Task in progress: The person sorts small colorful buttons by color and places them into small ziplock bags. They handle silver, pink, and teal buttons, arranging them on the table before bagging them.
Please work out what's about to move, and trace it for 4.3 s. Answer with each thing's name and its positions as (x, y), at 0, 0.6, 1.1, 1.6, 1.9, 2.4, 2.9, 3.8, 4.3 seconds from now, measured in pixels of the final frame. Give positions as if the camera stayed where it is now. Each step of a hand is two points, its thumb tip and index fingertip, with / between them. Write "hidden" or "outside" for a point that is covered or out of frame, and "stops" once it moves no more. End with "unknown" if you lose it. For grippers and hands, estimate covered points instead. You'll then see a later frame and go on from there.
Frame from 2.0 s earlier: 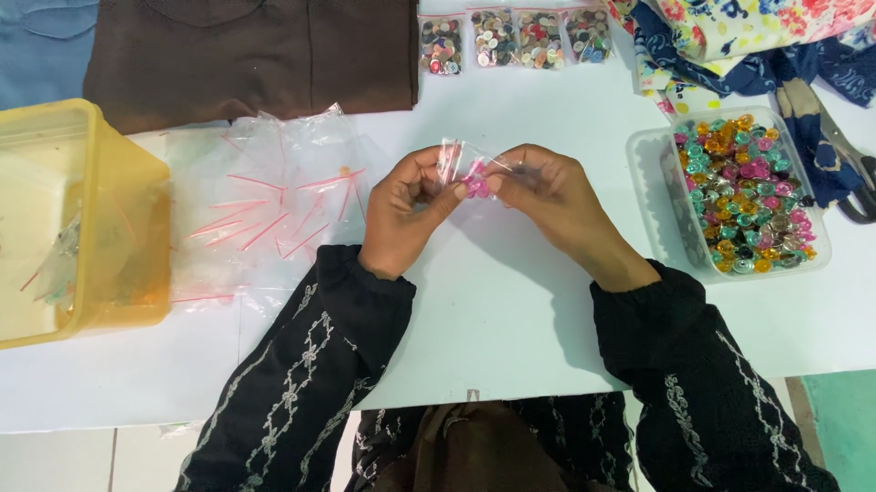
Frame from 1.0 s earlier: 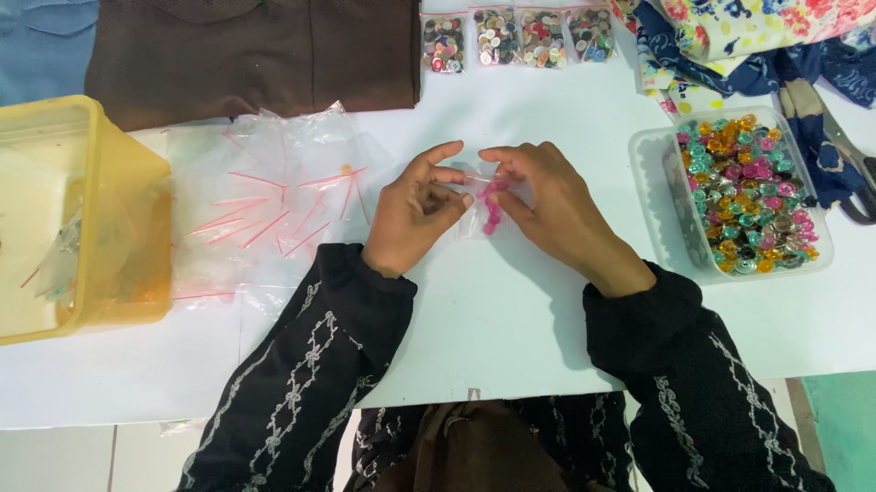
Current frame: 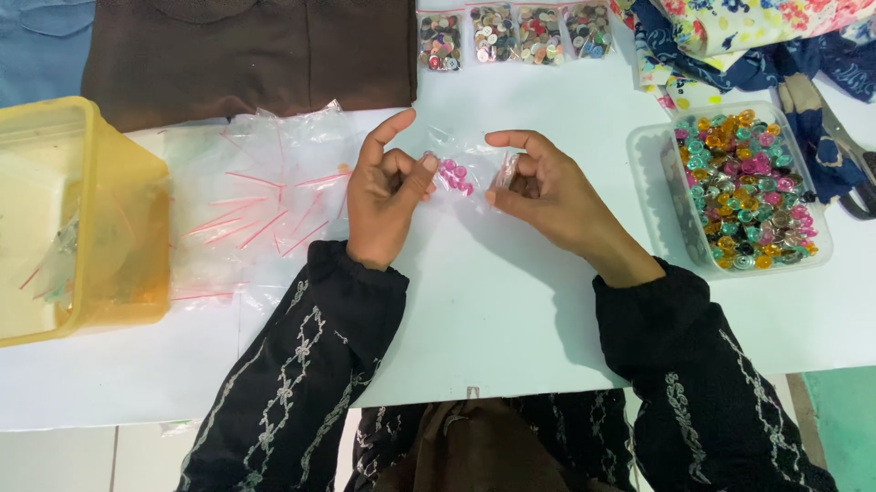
left hand: (431, 162)/(408, 114) (440, 183)/(457, 174) (431, 186)/(442, 174) (454, 196)/(456, 165) (457, 200)/(457, 157) (462, 207)/(462, 178) (468, 213)/(470, 184) (464, 215)/(468, 196) (459, 204)/(460, 196)
right hand: (488, 199)/(484, 145) (479, 203)/(468, 173) (472, 214)/(469, 182) (477, 210)/(477, 172) (481, 209)/(481, 171) (490, 201)/(491, 175) (475, 211)/(471, 153) (477, 207)/(479, 163) (498, 190)/(498, 180)

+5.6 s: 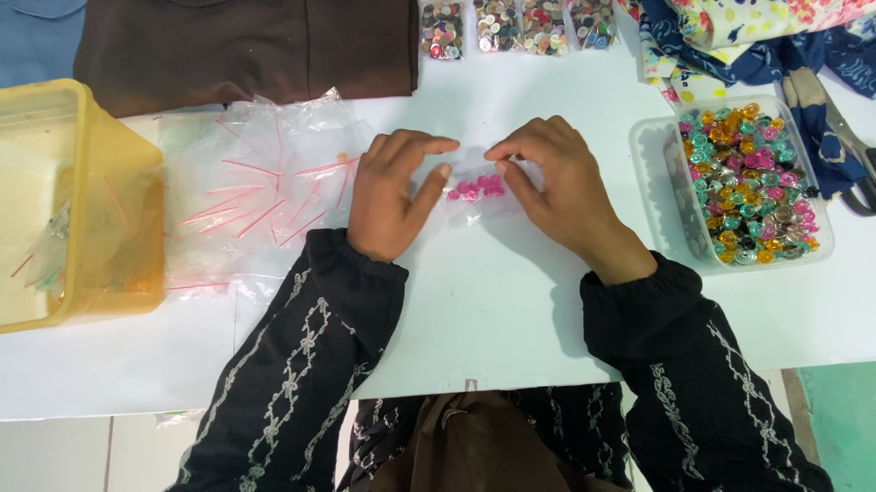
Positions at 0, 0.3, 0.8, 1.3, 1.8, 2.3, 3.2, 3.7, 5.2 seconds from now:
small ziplock bag of pink buttons: (479, 186) (482, 188) (480, 185) (482, 176) (486, 175) (481, 166) (479, 172) (472, 171) (467, 194)
left hand: (444, 166)/(458, 147) (457, 185)/(464, 169) (466, 195)/(461, 183) (465, 193)/(466, 159) (459, 177)/(461, 167) (446, 162)/(448, 141) (461, 181)/(454, 147) (463, 190)/(454, 137) (454, 184)/(452, 179)
right hand: (503, 161)/(490, 160) (504, 169)/(492, 160) (492, 181)/(490, 174) (487, 194)/(485, 151) (479, 204)/(482, 130) (485, 188)/(481, 166) (480, 192)/(478, 178) (476, 197)/(477, 188) (484, 189)/(478, 185)

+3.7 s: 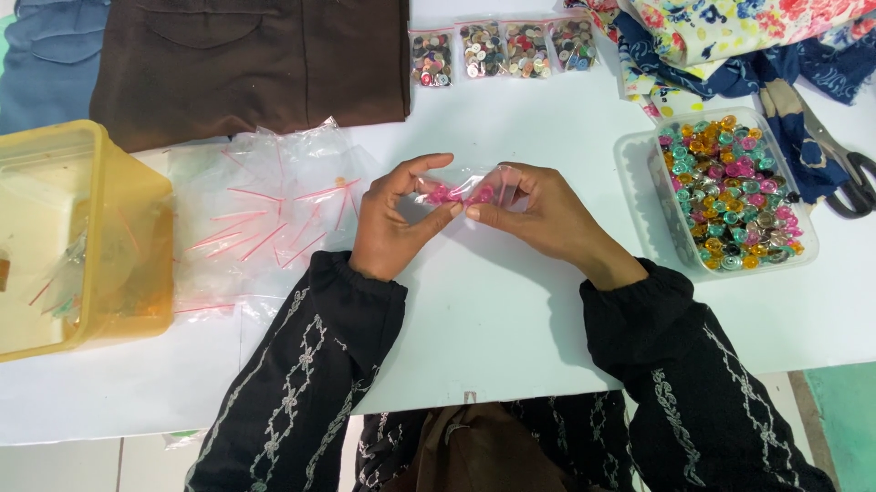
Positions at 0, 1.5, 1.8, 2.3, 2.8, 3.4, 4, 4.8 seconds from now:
small ziplock bag of pink buttons: (465, 190) (462, 212) (465, 205) (468, 193) (462, 193) (471, 201) (468, 196) (449, 221)
left hand: (458, 208)/(447, 159) (450, 202)/(448, 197) (450, 201)/(447, 201) (454, 207)/(449, 178) (460, 212)/(452, 166) (451, 204)/(452, 200) (433, 203)/(435, 226) (424, 242)/(416, 231)
right hand: (470, 214)/(471, 206) (479, 207)/(472, 202) (468, 215)/(466, 180) (467, 215)/(473, 162) (471, 207)/(467, 196) (472, 199)/(471, 196) (478, 190)/(486, 180) (461, 222)/(457, 217)

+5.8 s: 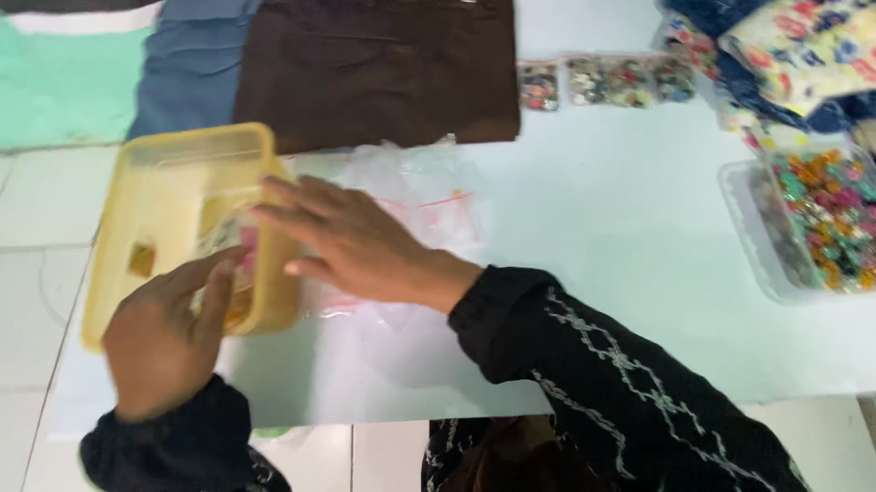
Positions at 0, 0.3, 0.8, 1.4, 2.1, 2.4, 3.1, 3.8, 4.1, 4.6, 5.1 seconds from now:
bunch of teal buttons: hidden hidden hidden hidden (747, 178) (755, 178) (746, 185) (718, 171) (705, 174) (573, 222) (563, 225)
left hand: (223, 268)/(237, 255) (251, 232)/(235, 196) (724, 241)/(749, 202) (756, 208)/(771, 191) (830, 178)/(844, 165) (848, 178)/(857, 172) (834, 190)/(844, 178) (798, 173)/(808, 158) (787, 178)/(798, 163) (609, 211)/(630, 200) (591, 232)/(604, 180)
right hand: (290, 270)/(249, 209) (408, 296)/(390, 238) (862, 249)/(860, 213) (847, 192)/(834, 169) outside outside (854, 224)/(845, 213) (820, 226)/(814, 211) (811, 229)/(806, 210) (650, 230)/(647, 224) (611, 221)/(605, 203)

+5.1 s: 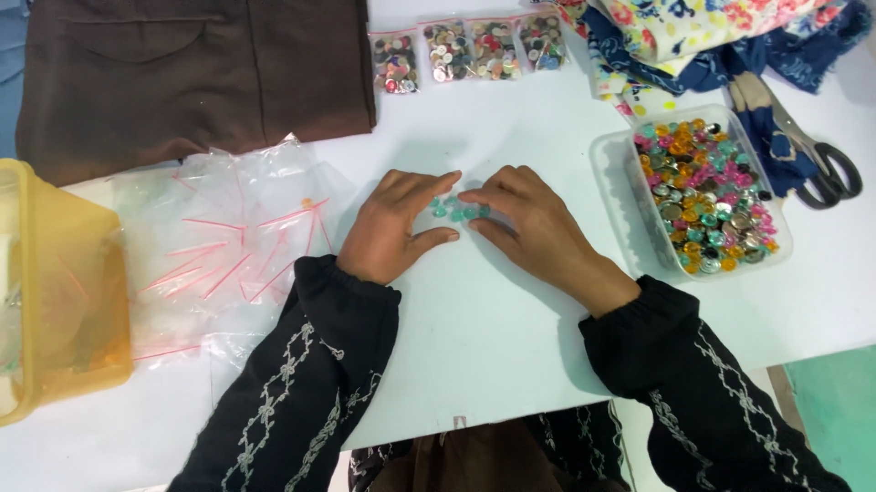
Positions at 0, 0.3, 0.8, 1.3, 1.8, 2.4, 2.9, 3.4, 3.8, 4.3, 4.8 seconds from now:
few teal buttons: hidden hidden hidden hidden (787, 184) (778, 196) (774, 162) (739, 165) (702, 179) (486, 196) (489, 208)
left hand: (455, 232)/(458, 175) (454, 230)/(461, 181) (598, 228)/(630, 195) (677, 232)/(701, 208) (701, 199)/(731, 184) (713, 192)/(728, 187) (638, 181)/(648, 199) (692, 203)/(709, 184) (603, 199)/(622, 175) (447, 218)/(456, 184) (457, 232)/(464, 187)
right hand: (474, 219)/(465, 200) (475, 215)/(467, 203) (698, 232)/(689, 209) (718, 227)/(714, 212) (781, 192)/(782, 179) (782, 204)/(778, 187) (771, 168)/(754, 156) (720, 166)/(712, 162) (692, 186)/(684, 165) (488, 203)/(476, 188) (484, 217)/(472, 199)

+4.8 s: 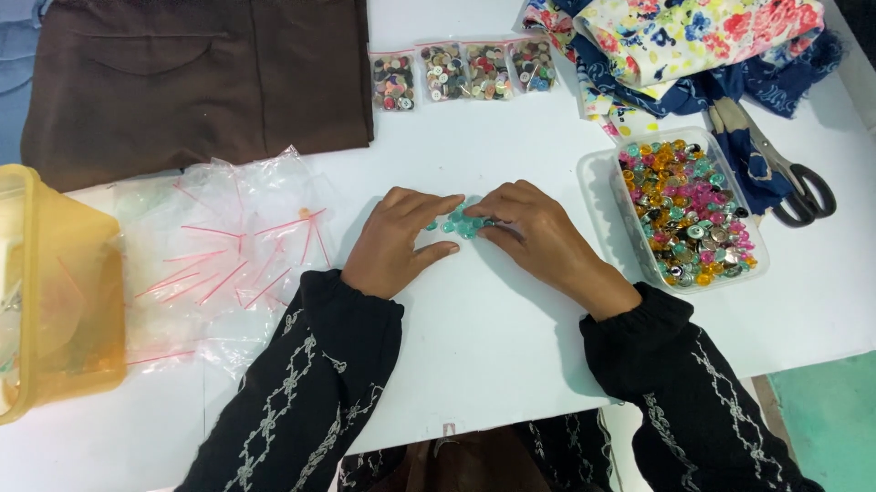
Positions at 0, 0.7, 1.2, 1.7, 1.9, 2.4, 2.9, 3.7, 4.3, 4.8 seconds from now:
left hand: (454, 244)/(462, 201) (450, 241)/(455, 198) (449, 240)/(454, 196) (450, 239)/(455, 197) (450, 239)/(457, 200) (450, 236)/(460, 204) (470, 233)/(474, 214) (462, 237)/(466, 219) (449, 236)/(448, 234) (450, 235)/(451, 220)
right hand: (481, 230)/(470, 213) (489, 219)/(483, 210) (470, 222)/(459, 213) (483, 220)/(475, 215) (479, 220)/(474, 215) (481, 210)/(475, 210) (500, 229)/(491, 209) (479, 234)/(479, 226) (476, 234)/(472, 224) (477, 231)/(472, 225)

